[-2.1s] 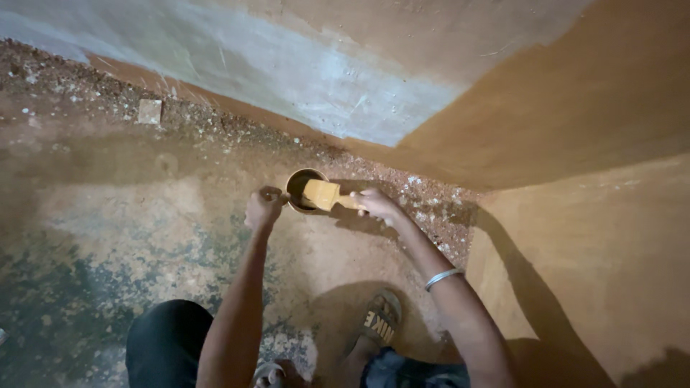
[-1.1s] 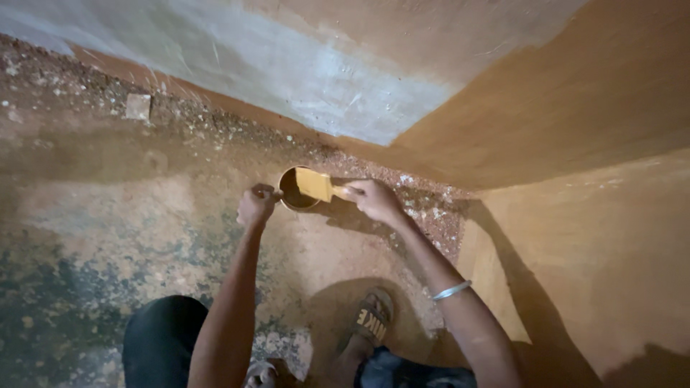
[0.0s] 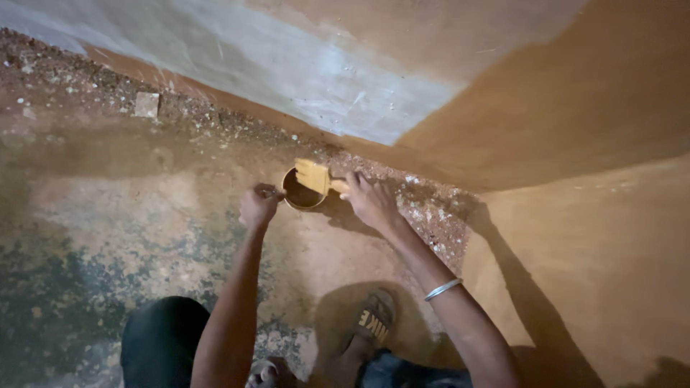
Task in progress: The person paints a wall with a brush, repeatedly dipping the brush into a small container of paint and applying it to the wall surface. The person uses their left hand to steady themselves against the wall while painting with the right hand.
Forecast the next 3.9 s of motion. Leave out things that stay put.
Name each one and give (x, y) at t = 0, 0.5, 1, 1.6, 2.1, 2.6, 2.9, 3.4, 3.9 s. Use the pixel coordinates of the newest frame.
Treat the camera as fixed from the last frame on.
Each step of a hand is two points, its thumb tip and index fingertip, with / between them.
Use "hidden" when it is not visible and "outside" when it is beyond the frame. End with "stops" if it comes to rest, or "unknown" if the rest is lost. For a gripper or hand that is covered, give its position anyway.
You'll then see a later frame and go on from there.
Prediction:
wide paintbrush coated in ochre paint: (325, 181) (334, 191) (321, 191) (339, 203) (390, 190) (660, 130) outside (532, 146) outside
left hand: (285, 194)/(272, 190) (285, 192)/(271, 188) (285, 193)/(272, 187) (286, 191)/(273, 187) (390, 130)/(396, 106) (570, 34)/outside outside outside (544, 35)/outside
right hand: (346, 193)/(351, 177) (361, 201)/(353, 181) (354, 203)/(337, 186) (363, 220)/(351, 201) (410, 221)/(409, 197) (625, 187)/(626, 163) (663, 144)/(654, 122) (523, 167)/(516, 167) (668, 140)/(660, 130)

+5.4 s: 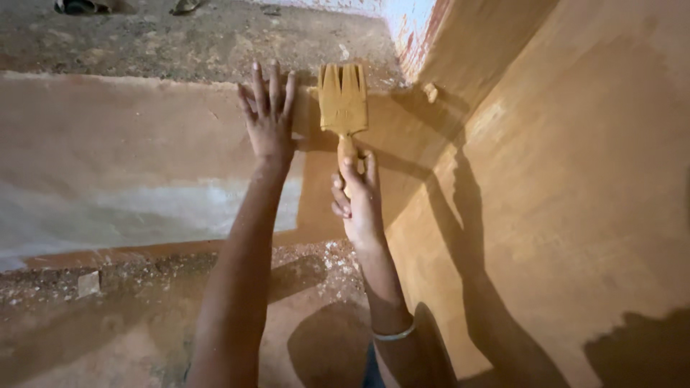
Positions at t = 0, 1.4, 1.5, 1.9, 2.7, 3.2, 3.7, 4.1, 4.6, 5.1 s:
wide paintbrush coated in ochre paint: (345, 123) (343, 141) (353, 119) (331, 208) (320, 206) (336, 137) (334, 143) (320, 184) (342, 120) (321, 205)
left hand: (294, 132)/(291, 70) (286, 132)/(290, 70) (277, 119)/(289, 65) (277, 121)/(289, 68) (271, 119)/(286, 65) (293, 134)/(290, 71) (290, 130)/(286, 68) (291, 132)/(288, 70) (286, 129)/(291, 67) (284, 121)/(288, 68)
right hand: (347, 168)/(347, 161) (347, 176)/(347, 173) (352, 164)/(353, 160) (331, 219)/(334, 223) (320, 221)/(326, 221) (340, 171)/(338, 165) (339, 183)/(341, 177) (323, 203)/(322, 204) (346, 171)/(346, 161) (320, 216)/(322, 222)

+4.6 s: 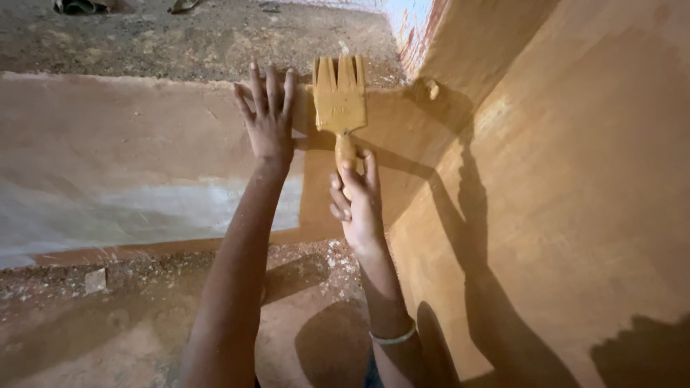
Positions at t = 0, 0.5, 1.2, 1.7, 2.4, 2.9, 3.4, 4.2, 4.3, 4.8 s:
wide paintbrush coated in ochre paint: (342, 121) (324, 206) (333, 204) (350, 147) (348, 121) (327, 207) (333, 140) (341, 130) (335, 151) (325, 195)
left hand: (288, 130)/(291, 69) (286, 123)/(288, 70) (291, 129)/(289, 71) (289, 140)/(287, 73) (288, 133)/(289, 71) (294, 144)/(290, 74) (295, 140)/(291, 73) stops
right hand: (347, 172)/(347, 161) (323, 216)/(325, 223) (332, 220)/(336, 223) (348, 182)/(349, 174) (356, 170)/(356, 163) (324, 217)/(326, 223) (338, 180)/(338, 171) (349, 174)/(349, 165) (340, 189)/(340, 177) (330, 211)/(329, 217)

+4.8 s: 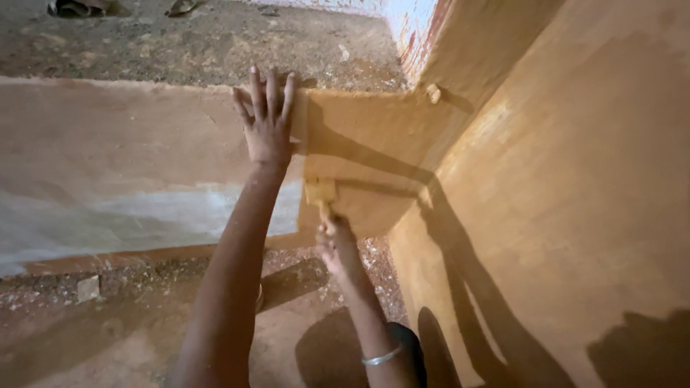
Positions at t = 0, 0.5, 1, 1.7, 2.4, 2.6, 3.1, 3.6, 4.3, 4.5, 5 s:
wide paintbrush coated in ochre paint: (322, 199) (336, 141) (321, 222) (330, 155) (343, 121) (346, 122) (328, 202) (336, 159) (361, 119) (344, 190) (379, 108)
left hand: (297, 144)/(289, 74) (294, 146)/(290, 76) (295, 147)/(288, 74) (294, 149)/(288, 77) (297, 146)/(292, 74) (295, 148)/(293, 76) (299, 150)/(293, 78) (296, 150)/(293, 79) (297, 150)/(292, 77) (291, 140)/(292, 79) (270, 119)/(291, 76)
right hand: (328, 215)/(326, 221) (345, 177)/(343, 165) (324, 237)/(322, 235) (337, 193)/(336, 176) (354, 163)/(353, 154) (352, 173)/(351, 163) (330, 214)/(330, 219) (338, 207)/(342, 188) (369, 173)/(367, 165) (347, 220)/(349, 214) (384, 162)/(381, 158)

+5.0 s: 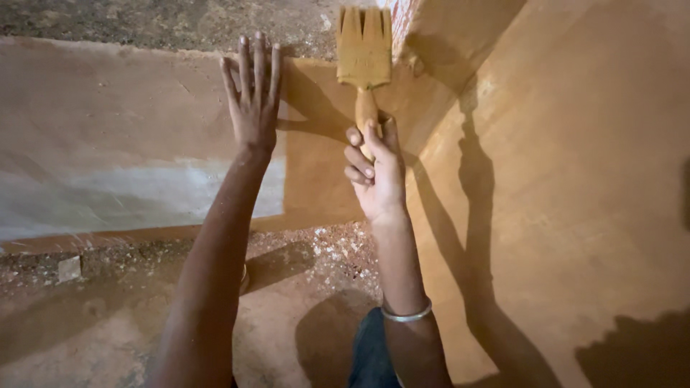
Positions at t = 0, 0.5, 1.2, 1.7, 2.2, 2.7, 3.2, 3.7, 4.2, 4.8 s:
wide paintbrush coated in ochre paint: (364, 78) (326, 199) (320, 161) (331, 123) (317, 153) (325, 143) (334, 158) (328, 175) (318, 129) (327, 116)
left hand: (255, 90)/(275, 43) (264, 107)/(279, 48) (277, 117)/(281, 50) (281, 122)/(281, 55) (282, 131)/(280, 56) (278, 126)/(278, 57) (269, 113)/(279, 57) (268, 113)/(280, 54) (285, 129)/(277, 59) (285, 125)/(279, 58)
right hand: (369, 135)/(366, 131) (329, 208)/(328, 212) (323, 198)/(325, 183) (342, 160)/(334, 151) (320, 188)/(319, 177) (337, 168)/(329, 161) (342, 189)/(341, 183) (334, 191)/(331, 192) (329, 167)/(325, 161) (344, 153)/(340, 152)

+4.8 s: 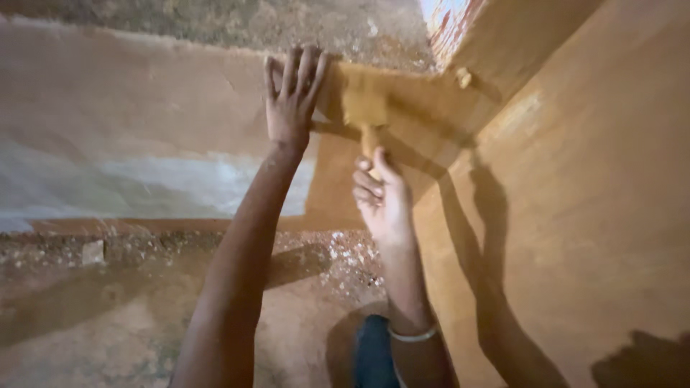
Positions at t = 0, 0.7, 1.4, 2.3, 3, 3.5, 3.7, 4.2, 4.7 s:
wide paintbrush coated in ochre paint: (367, 119) (340, 184) (359, 199) (336, 202) (330, 191) (241, 273) (239, 279) (231, 274) (238, 288)
left hand: (318, 124)/(321, 57) (306, 111)/(321, 54) (320, 126)/(326, 54) (298, 102)/(319, 56) (294, 96)/(313, 53) (226, 242)/(229, 229) (214, 265)/(211, 259) (222, 279)/(214, 264) (220, 278)/(210, 266)
right hand: (379, 157)/(375, 156) (346, 200)/(340, 199) (366, 221)/(364, 217) (345, 214)/(342, 215) (346, 208)/(337, 204) (264, 270)/(266, 270) (246, 278)/(246, 277) (238, 275)/(236, 272) (252, 294)/(248, 292)

